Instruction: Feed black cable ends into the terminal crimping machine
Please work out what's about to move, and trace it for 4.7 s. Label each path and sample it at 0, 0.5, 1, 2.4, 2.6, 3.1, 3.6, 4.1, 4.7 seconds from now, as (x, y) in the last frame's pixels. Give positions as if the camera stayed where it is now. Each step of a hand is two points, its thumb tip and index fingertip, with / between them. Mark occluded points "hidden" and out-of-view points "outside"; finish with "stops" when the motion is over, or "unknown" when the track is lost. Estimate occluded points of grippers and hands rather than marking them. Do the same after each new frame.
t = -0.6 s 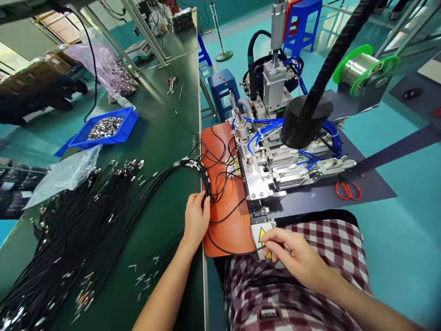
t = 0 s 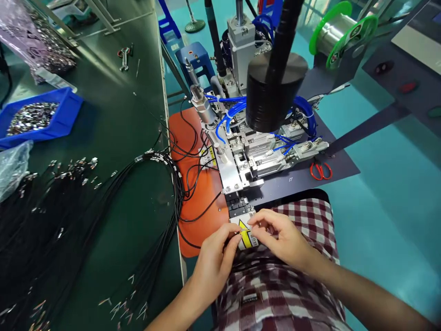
black cable with stripped colored wires: (191, 245) (194, 237) (193, 237) (194, 236) (194, 232) (191, 230) (190, 234) (189, 234) (193, 225)
left hand: (240, 237)/(245, 233) (241, 230)/(244, 214) (240, 232)/(244, 221) (241, 237)/(246, 222) (239, 242)/(244, 226) (234, 230)/(240, 221) (234, 228)/(239, 220) (235, 223)/(237, 224) (238, 211)/(239, 212)
right hand: (253, 228)/(249, 228) (256, 218)/(254, 221) (249, 222)/(250, 225) (253, 224)/(255, 233) (248, 230)/(254, 238) (242, 226)/(244, 235) (237, 228)/(241, 233) (241, 228)/(243, 234) (240, 220)/(240, 225)

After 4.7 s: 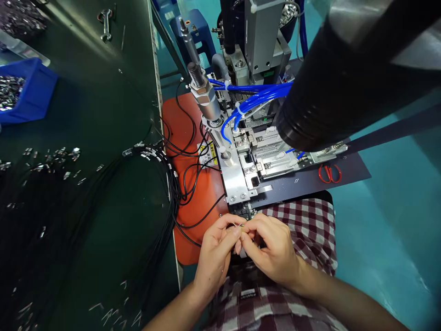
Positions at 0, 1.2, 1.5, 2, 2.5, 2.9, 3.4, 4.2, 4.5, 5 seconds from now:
black cable with stripped colored wires: (191, 240) (189, 246) (190, 244) (190, 244) (189, 246) stops
left hand: (243, 225)/(244, 224) (248, 232)/(243, 235) (251, 241)/(247, 242) (247, 237)/(246, 238) (246, 234)/(244, 236) (247, 235)/(245, 236) (250, 236)/(246, 237) (247, 237)/(244, 237) (247, 241)/(247, 237) (249, 239)/(248, 238)
right hand: (244, 233)/(244, 239) (251, 228)/(251, 232) (252, 234)/(256, 241) (249, 232)/(255, 238) (253, 231)/(256, 237) (254, 235)/(255, 240) (255, 236)/(255, 240) (255, 235)/(254, 239) (252, 236)/(255, 240) (258, 240)/(258, 245)

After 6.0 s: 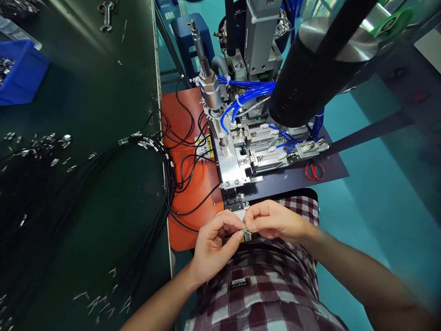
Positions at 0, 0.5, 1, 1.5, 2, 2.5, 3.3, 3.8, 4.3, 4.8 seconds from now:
left hand: (242, 232)/(244, 230) (244, 229)/(244, 231) (242, 223)/(239, 226) (244, 234)/(243, 235) (240, 220)/(239, 220) (243, 219)/(239, 223) (243, 221)/(240, 225) (239, 218)/(238, 224) (242, 221)/(239, 226) (243, 220)/(240, 225)
right hand: (248, 227)/(251, 230) (252, 230)/(251, 235) (250, 223)/(251, 228) (249, 227)/(253, 230) (244, 220)/(249, 225) (247, 220)/(248, 227) (246, 219)/(247, 226) (244, 216)/(242, 218) (243, 214)/(243, 218) (244, 217)/(247, 224)

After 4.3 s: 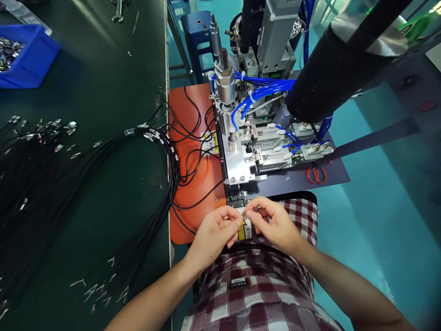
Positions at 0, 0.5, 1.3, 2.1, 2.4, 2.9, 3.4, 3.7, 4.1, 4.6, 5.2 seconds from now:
black cable with stripped colored wires: (186, 227) (187, 226) (188, 222) (190, 221) (189, 221) (188, 222) (188, 221) (188, 217) (187, 210) stops
left hand: (245, 218)/(242, 222) (246, 217)/(243, 221) (250, 213)/(247, 215) (250, 213)/(245, 218) (248, 212)/(244, 220) (247, 214)/(244, 223) (247, 213)/(245, 219) (239, 206)/(244, 204) (232, 203)/(243, 193) stops
right hand: (246, 211)/(246, 215) (248, 214)/(250, 221) (249, 206)/(254, 215) (248, 210)/(251, 217) (249, 210)/(251, 217) (247, 212)/(249, 220) (247, 209)/(251, 217) (251, 197)/(255, 204) (249, 190)/(251, 195) stops

